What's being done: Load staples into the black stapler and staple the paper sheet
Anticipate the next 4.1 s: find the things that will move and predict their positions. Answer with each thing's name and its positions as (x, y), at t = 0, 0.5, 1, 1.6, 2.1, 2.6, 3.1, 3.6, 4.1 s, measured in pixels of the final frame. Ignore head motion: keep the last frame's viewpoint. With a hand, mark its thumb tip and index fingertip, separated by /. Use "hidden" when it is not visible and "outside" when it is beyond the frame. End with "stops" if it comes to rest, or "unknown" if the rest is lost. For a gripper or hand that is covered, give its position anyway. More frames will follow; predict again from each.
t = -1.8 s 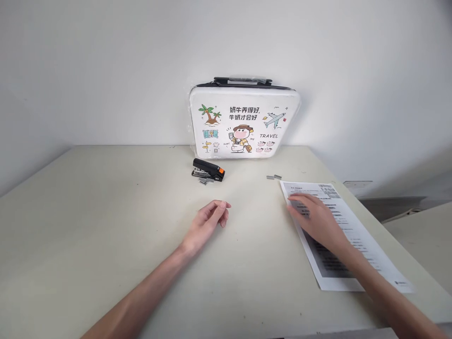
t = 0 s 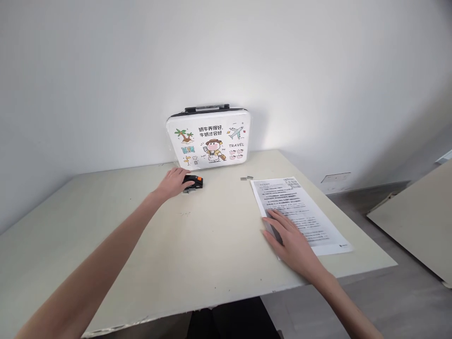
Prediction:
black stapler with orange button: (192, 182) (187, 182) (187, 182) (187, 182) (186, 182) (204, 181) (230, 212) stops
printed paper sheet: (294, 214) (286, 213) (238, 236) (175, 250) (168, 253) (170, 249) stops
left hand: (194, 181)/(192, 176) (185, 231)/(190, 217) (196, 233)/(201, 218) (160, 239)/(163, 218) (156, 237)/(157, 216) (155, 238)/(157, 218) (156, 234)/(158, 219) (191, 193)/(190, 190) (197, 186)/(196, 185)
right hand: (265, 233)/(263, 220) (314, 235)/(309, 218) (262, 259)/(258, 235) (226, 255)/(216, 245) (198, 190)/(200, 181) (212, 185)/(216, 183) (244, 215)/(245, 210) (252, 206)/(245, 212) (252, 205)/(245, 212)

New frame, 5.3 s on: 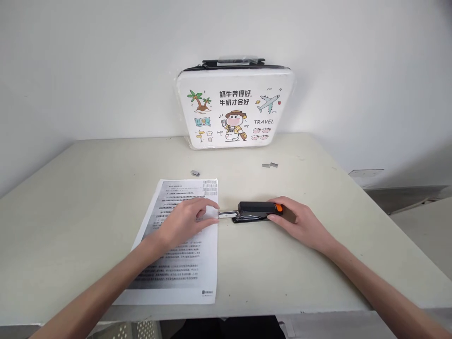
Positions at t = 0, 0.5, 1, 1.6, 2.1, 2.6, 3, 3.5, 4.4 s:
silver staple strip: hidden hidden (221, 234) (231, 231) (232, 257) (221, 215) (222, 215) (223, 214) (225, 223)
left hand: (218, 218)/(216, 211) (182, 211)/(189, 197) (225, 231)/(232, 214) (210, 225)/(227, 228) (221, 254)/(233, 254) (216, 219)/(215, 217) (220, 213)/(217, 214) (220, 213)/(217, 216) (221, 221)/(221, 224)
right hand: (270, 215)/(267, 209) (272, 217)/(268, 205) (226, 242)/(217, 240) (230, 241)/(230, 244) (228, 253)/(228, 255) (292, 197)/(283, 199) (292, 197)/(287, 200) (288, 198)/(284, 203) (272, 211)/(267, 204)

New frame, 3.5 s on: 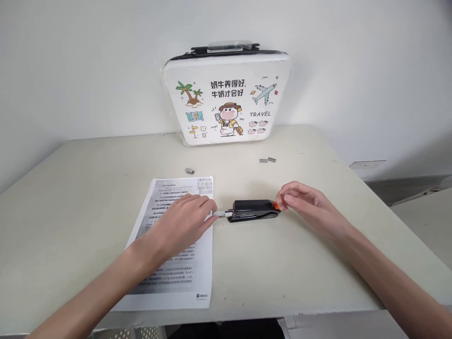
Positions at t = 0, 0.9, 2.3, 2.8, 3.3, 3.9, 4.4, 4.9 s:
black stapler with orange button: (254, 209) (253, 210) (251, 214) (250, 215) (250, 213) (235, 217) (236, 217) (232, 218)
printed paper sheet: (172, 240) (172, 240) (178, 251) (191, 268) (199, 277) (205, 277) (207, 279) (210, 276)
left hand: (215, 214)/(211, 217) (215, 222)/(216, 226) (197, 193)/(194, 187) (206, 203)/(204, 193) (212, 213)/(216, 205) (221, 257)/(234, 230) (224, 268)/(235, 233) (227, 265)/(239, 234)
right hand: (286, 197)/(281, 201) (269, 210)/(264, 203) (265, 216)/(264, 209) (264, 217)/(263, 211) (269, 208)/(265, 205) (233, 198)/(232, 201) (231, 196)/(231, 204) (229, 196)/(228, 205)

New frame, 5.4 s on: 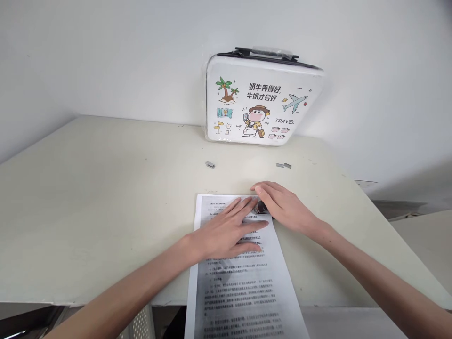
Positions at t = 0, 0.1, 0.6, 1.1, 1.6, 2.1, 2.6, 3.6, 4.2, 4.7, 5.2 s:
black stapler with orange button: (263, 207) (262, 207) (261, 210) (263, 206) (260, 209) (260, 209) (275, 205) (284, 207) (308, 197) (329, 192) (331, 188)
printed paper sheet: (242, 264) (241, 264) (242, 265) (242, 264) (240, 264) (240, 261) (239, 257) (230, 276) (235, 260) (301, 226) (335, 221)
left hand: (262, 253)/(271, 226) (262, 252)/(272, 226) (264, 252)/(274, 227) (263, 252)/(270, 226) (264, 252)/(273, 226) (263, 251)/(272, 225) (261, 247)/(271, 224) (226, 248)/(238, 227) (206, 267)/(217, 228) (283, 222)/(279, 196) (294, 202)/(292, 190)
right hand: (260, 189)/(253, 198) (259, 189)/(253, 200) (257, 192)/(251, 201) (260, 190)/(252, 200) (258, 193)/(252, 202) (257, 193)/(250, 199) (254, 196)/(249, 193) (293, 213)/(288, 204) (317, 206)/(314, 198) (339, 203)/(337, 194) (343, 199)/(341, 189)

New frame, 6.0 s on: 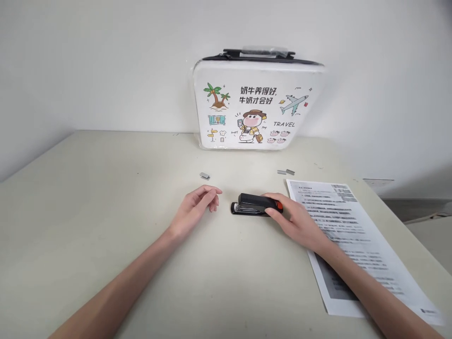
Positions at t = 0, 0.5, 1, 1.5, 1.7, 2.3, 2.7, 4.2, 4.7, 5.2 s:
black stapler with orange button: (256, 204) (256, 205) (257, 206) (256, 205) (256, 205) (253, 216) (256, 221) (261, 198) (209, 164) (208, 160)
silver staple strip: hidden hidden hidden (224, 206) (224, 205) (219, 207) (214, 209) hidden (199, 207) (209, 214)
left hand: (216, 190)/(220, 200) (214, 189)/(218, 197) (205, 185)/(210, 193) (198, 181)/(203, 188) (197, 180)/(203, 186) (211, 189)/(229, 199) (215, 194)/(230, 200) (216, 199)/(217, 201) (201, 192)/(207, 193) (203, 188)/(224, 192)
right hand: (269, 208)/(262, 201) (279, 198)/(268, 200) (278, 200)/(267, 201) (277, 200)/(266, 201) (277, 200)/(267, 201) (276, 220)/(264, 218) (270, 225)/(262, 233) (266, 204)/(271, 197) (213, 171)/(219, 165) (208, 223)/(201, 209)

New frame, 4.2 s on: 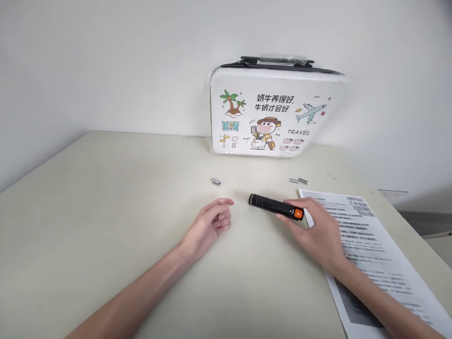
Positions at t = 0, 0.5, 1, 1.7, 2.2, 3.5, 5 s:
black stapler with orange button: (275, 206) (221, 168) (220, 164) (220, 164) (220, 164) (220, 164) (294, 229)
printed paper sheet: (364, 259) (364, 259) (364, 259) (364, 259) (368, 259) (201, 258) (201, 259)
silver staple strip: hidden (213, 213) (223, 220) (320, 178) (317, 180) stops
left hand: (231, 206)/(231, 208) (215, 198)/(221, 199) (216, 194)/(238, 199) (228, 194)/(244, 204) (230, 195)/(243, 205) (209, 217)/(215, 208) (220, 213)/(222, 207)
right hand: (282, 213)/(286, 206) (224, 175)/(230, 170) (221, 231)/(215, 215) (316, 179)/(316, 175) (364, 222)/(359, 202) (240, 253)/(230, 226) (318, 233)/(302, 225)

